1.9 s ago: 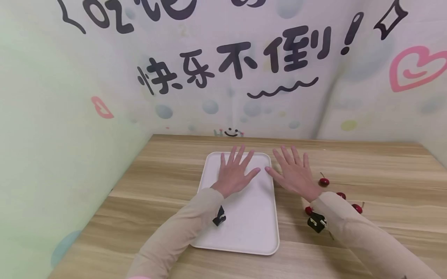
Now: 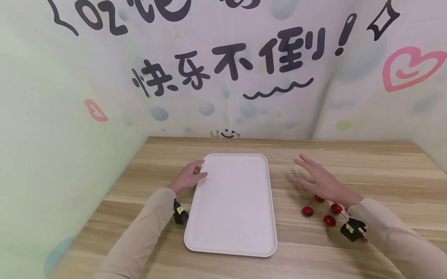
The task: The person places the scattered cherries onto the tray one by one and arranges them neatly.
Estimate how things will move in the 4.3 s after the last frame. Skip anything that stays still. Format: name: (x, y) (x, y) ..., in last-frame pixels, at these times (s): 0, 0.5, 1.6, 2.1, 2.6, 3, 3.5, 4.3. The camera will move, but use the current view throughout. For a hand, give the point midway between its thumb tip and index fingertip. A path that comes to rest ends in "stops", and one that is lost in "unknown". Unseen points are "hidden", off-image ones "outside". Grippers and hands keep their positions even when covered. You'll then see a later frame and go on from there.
right hand: (293, 169) (303, 167) (320, 173) (317, 173) (317, 174) (317, 177) (317, 177) (311, 178)

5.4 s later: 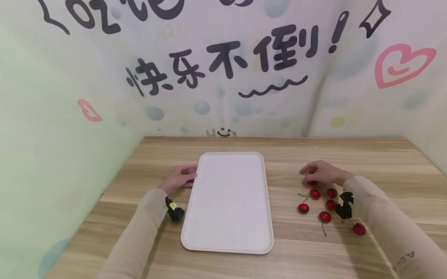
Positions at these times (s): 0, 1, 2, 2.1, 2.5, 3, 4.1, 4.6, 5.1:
red cherry with stem: (312, 182) (310, 176) (296, 171) (293, 171) (280, 173) (252, 175) (214, 175) (209, 181) (210, 182)
right hand: (301, 176) (302, 168) (293, 160) (290, 160) (275, 161) (248, 164) (212, 164) (209, 171) (209, 174)

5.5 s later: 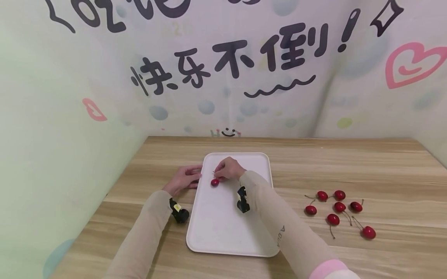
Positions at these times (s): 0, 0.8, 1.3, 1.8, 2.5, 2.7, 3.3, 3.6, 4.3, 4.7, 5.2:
right hand: (214, 175) (217, 171) (230, 165) (276, 174) (305, 185) (304, 189) (305, 196) (305, 197) (304, 195) (304, 194) (304, 191)

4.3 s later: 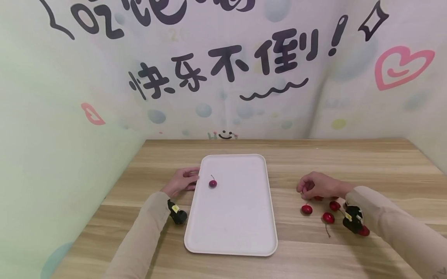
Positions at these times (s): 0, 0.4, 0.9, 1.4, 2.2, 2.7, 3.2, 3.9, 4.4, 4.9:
red cherry with stem: (318, 198) (319, 197) (318, 196) (313, 199) (313, 200) (312, 199) (297, 190) (261, 186) (244, 182) (233, 176)
right hand: (299, 195) (299, 193) (299, 190) (298, 189) (300, 188) (302, 186) (289, 177) (255, 172) (237, 168) (230, 163)

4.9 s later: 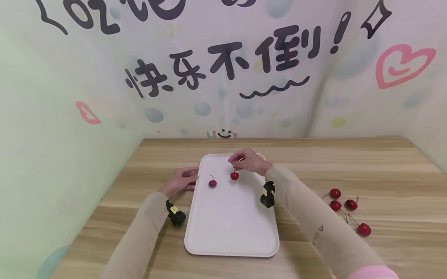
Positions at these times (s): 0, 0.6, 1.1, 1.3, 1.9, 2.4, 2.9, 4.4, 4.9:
red cherry with stem: (234, 176) (227, 181) stops
right hand: (230, 163) (224, 170) (224, 173) (223, 173) (223, 174) (224, 173) (224, 173) (288, 181) (301, 194)

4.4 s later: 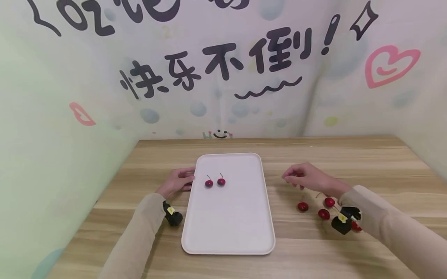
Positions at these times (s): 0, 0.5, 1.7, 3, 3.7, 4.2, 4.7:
red cherry with stem: (302, 206) (302, 206) (302, 206) (300, 205) (290, 203) (284, 198) (273, 192)
right hand: (283, 179) (295, 192) (290, 196) (283, 198) (279, 191) (273, 185) (265, 181)

